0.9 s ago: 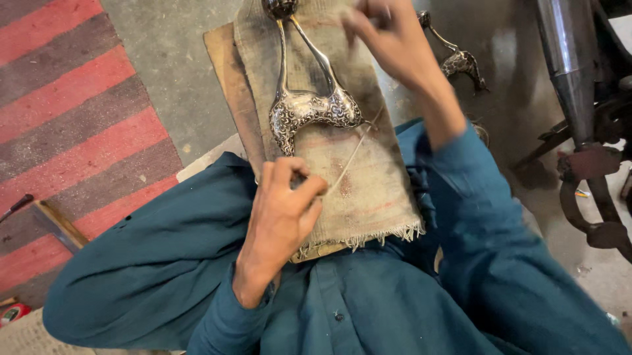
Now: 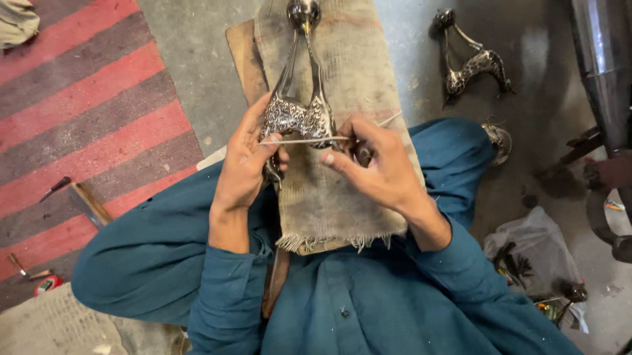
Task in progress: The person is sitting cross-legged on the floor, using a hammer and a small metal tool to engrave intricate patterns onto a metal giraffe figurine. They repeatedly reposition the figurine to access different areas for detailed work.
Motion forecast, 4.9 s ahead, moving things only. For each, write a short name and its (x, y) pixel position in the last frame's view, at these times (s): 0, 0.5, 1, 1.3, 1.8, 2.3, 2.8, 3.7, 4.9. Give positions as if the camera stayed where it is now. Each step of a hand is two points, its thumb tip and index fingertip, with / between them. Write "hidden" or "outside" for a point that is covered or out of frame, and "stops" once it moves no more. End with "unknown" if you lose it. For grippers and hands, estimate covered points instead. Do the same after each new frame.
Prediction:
engraved metal giraffe figurine: (298, 116) (296, 115) (281, 107) (275, 113) (343, 146) (365, 109) (366, 106) (326, 82) (333, 88)
white string: (308, 141) (306, 143) (308, 141) (315, 137) (314, 118) (313, 97) (338, 99) (344, 136) (326, 169)
small metal engraving chisel: (362, 154) (352, 158) (367, 160) (365, 131) (393, 29) (415, 37) (449, 49) (399, 151) hidden
left hand: (280, 138)/(271, 98) (278, 136)/(274, 91) (268, 132)/(237, 66) (257, 130)/(223, 74) (333, 183)/(332, 145) (346, 144)/(355, 132) (341, 141)/(360, 124) (328, 117)/(351, 83) (334, 148)/(349, 112)
right hand: (324, 159)/(345, 151) (310, 175)/(331, 149) (334, 151)/(330, 126) (338, 128)/(329, 110) (357, 44)/(359, 66) (366, 67)/(366, 67) (394, 76)/(392, 68) (370, 177)/(374, 149) (364, 118)/(367, 113)

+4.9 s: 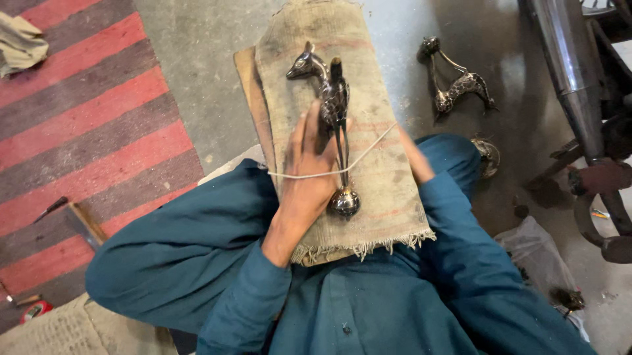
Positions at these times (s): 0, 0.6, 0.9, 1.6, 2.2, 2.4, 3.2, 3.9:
small metal engraving chisel: hidden (408, 68) (371, 67) (357, 78) (364, 82) hidden hidden (358, 77)
dark wooden mallet stick: hidden (273, 241) (269, 228) (207, 127) (213, 47) (233, 48) (226, 43) (252, 19)
left hand: (335, 159)/(348, 124) (273, 250)/(264, 228) (275, 246)/(260, 217) (213, 178)/(178, 133) (189, 64)/(217, 2) (206, 74)/(228, 10) (201, 70)/(229, 18) (195, 43)/(230, 2)
right hand: (361, 132)/(363, 128) (396, 76)/(401, 58) (350, 76)/(364, 57) (342, 80)/(352, 58) (348, 84)/(359, 66) (348, 83)/(359, 67) (346, 81)/(358, 68) (343, 80)/(350, 60)

